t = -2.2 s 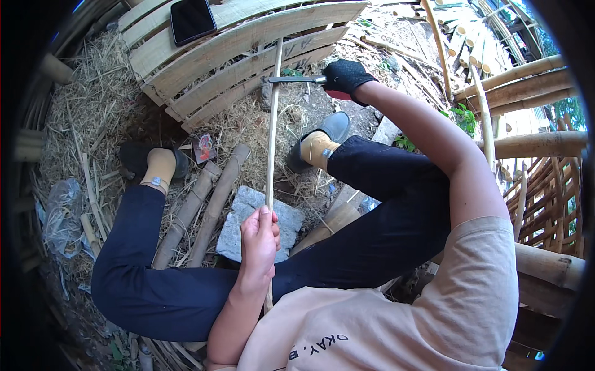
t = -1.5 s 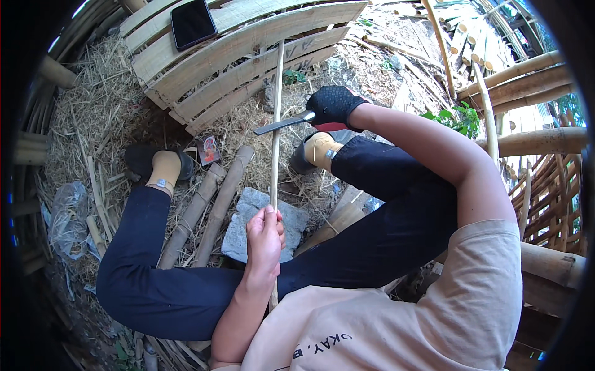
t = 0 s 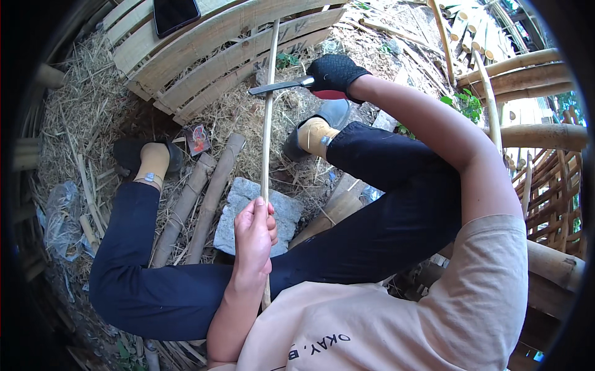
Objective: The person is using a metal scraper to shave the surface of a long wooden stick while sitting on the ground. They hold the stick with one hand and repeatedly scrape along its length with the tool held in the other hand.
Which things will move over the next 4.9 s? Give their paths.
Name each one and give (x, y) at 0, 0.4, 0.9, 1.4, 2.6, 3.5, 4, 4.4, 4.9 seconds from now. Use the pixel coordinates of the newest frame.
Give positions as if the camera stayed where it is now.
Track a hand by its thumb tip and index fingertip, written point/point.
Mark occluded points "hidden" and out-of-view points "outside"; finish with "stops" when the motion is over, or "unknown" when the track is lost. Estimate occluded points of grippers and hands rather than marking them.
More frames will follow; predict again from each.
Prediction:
metal scraper knife: (291, 84) (306, 56) (294, 82) (291, 87) (296, 81) (294, 75) (314, 48) (307, 67) (282, 121)
right hand: (314, 85)/(315, 81) (323, 65)/(326, 60) (315, 87)/(318, 82) (311, 98)/(313, 89) (319, 88)/(321, 80) (319, 72)/(317, 70) (336, 52)/(336, 49) (326, 83)/(333, 76) (307, 116)/(308, 109)

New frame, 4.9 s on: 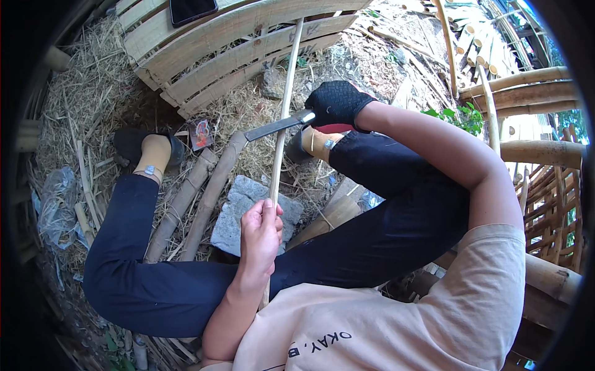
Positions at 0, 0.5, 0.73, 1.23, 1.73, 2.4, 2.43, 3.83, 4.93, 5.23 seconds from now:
metal scraper knife: (289, 122) (314, 59) (330, 63) (293, 106) (325, 55) (290, 112) (289, 113) (287, 115) (335, 71) (287, 131)
right hand: (315, 119)/(316, 112) (340, 65)/(342, 63) (347, 74)/(350, 69) (321, 101)/(320, 99) (344, 65)/(347, 60) (317, 107)/(317, 105) (317, 107)/(317, 104) (314, 118)/(316, 114) (347, 83)/(352, 76) (315, 130)/(315, 125)

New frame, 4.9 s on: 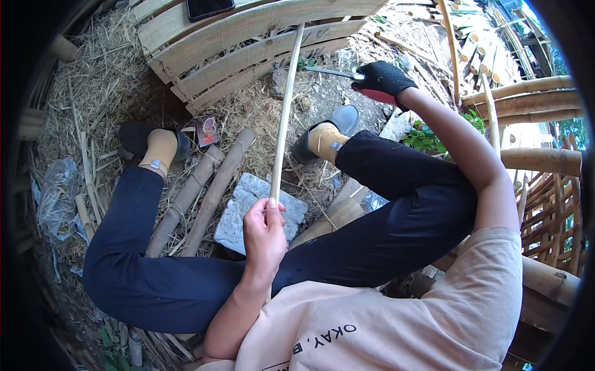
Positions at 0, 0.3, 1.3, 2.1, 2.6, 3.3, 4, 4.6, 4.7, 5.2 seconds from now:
long thin bamboo stick: (279, 158) (281, 156) (277, 157) (278, 161) (288, 158) (277, 157) (292, 161) (287, 162) stops
metal scraper knife: (342, 74) (295, 131) (303, 107) (294, 139) (325, 71) (300, 128) (335, 69) (297, 149) (295, 153) (308, 115)
right hand: (354, 87)/(359, 80) (322, 131)/(322, 126) (330, 100)/(329, 95) (323, 133)/(323, 128) (347, 75)/(346, 73) (324, 130)/(330, 121) (354, 77)/(357, 75) (319, 151)/(323, 139) (319, 157)/(324, 145) (334, 114)/(334, 109)

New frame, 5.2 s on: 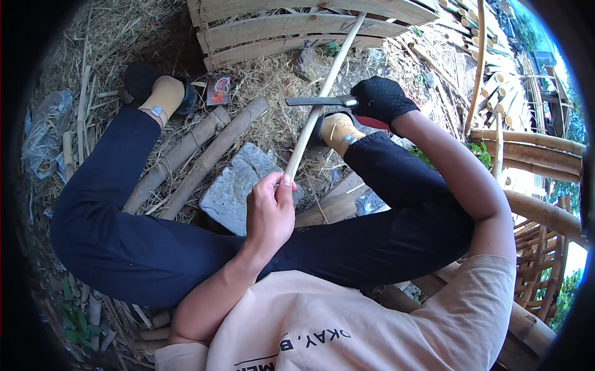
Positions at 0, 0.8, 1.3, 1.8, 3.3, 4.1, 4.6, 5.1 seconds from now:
long thin bamboo stick: (302, 142) (293, 134) (293, 134) (305, 142) (288, 134) (286, 134) (289, 136) (284, 135)
metal scraper knife: (331, 101) (304, 143) (308, 138) (369, 65) (297, 137) (324, 102) (316, 100) (329, 107)
left hand: (288, 177)/(293, 192) (280, 172)/(286, 185) (278, 170)/(284, 184) (290, 177)/(292, 189) (275, 172)/(278, 181) (273, 171)/(278, 181) (275, 177)/(279, 186) (271, 160)/(281, 176)
right hand: (358, 107)/(358, 103) (333, 145)/(326, 134) (338, 136)/(336, 129) (386, 79)/(388, 77) (332, 138)/(330, 133) (346, 113)/(349, 107) (347, 106)/(347, 101) (345, 115)/(348, 106)

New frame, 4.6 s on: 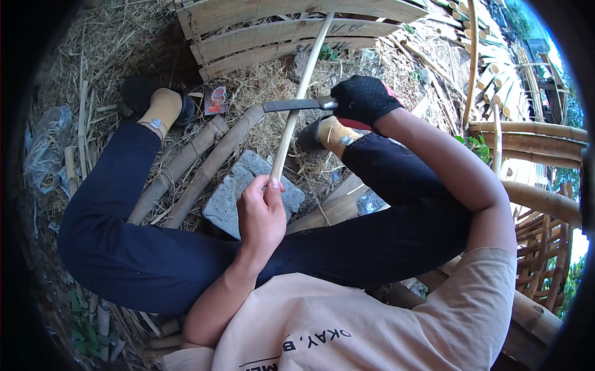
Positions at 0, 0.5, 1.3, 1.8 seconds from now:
long thin bamboo stick: (285, 142) (280, 141) (268, 144) (273, 137)
metal scraper knife: (311, 104) (324, 110) (322, 118) (284, 142)
left hand: (274, 182)/(279, 191) (268, 166)/(279, 182) (259, 162)/(268, 174) (260, 165)/(269, 179)
right hand: (341, 108)/(341, 104) (340, 117)/(342, 107) (330, 148)/(337, 139) (306, 151)/(307, 144)

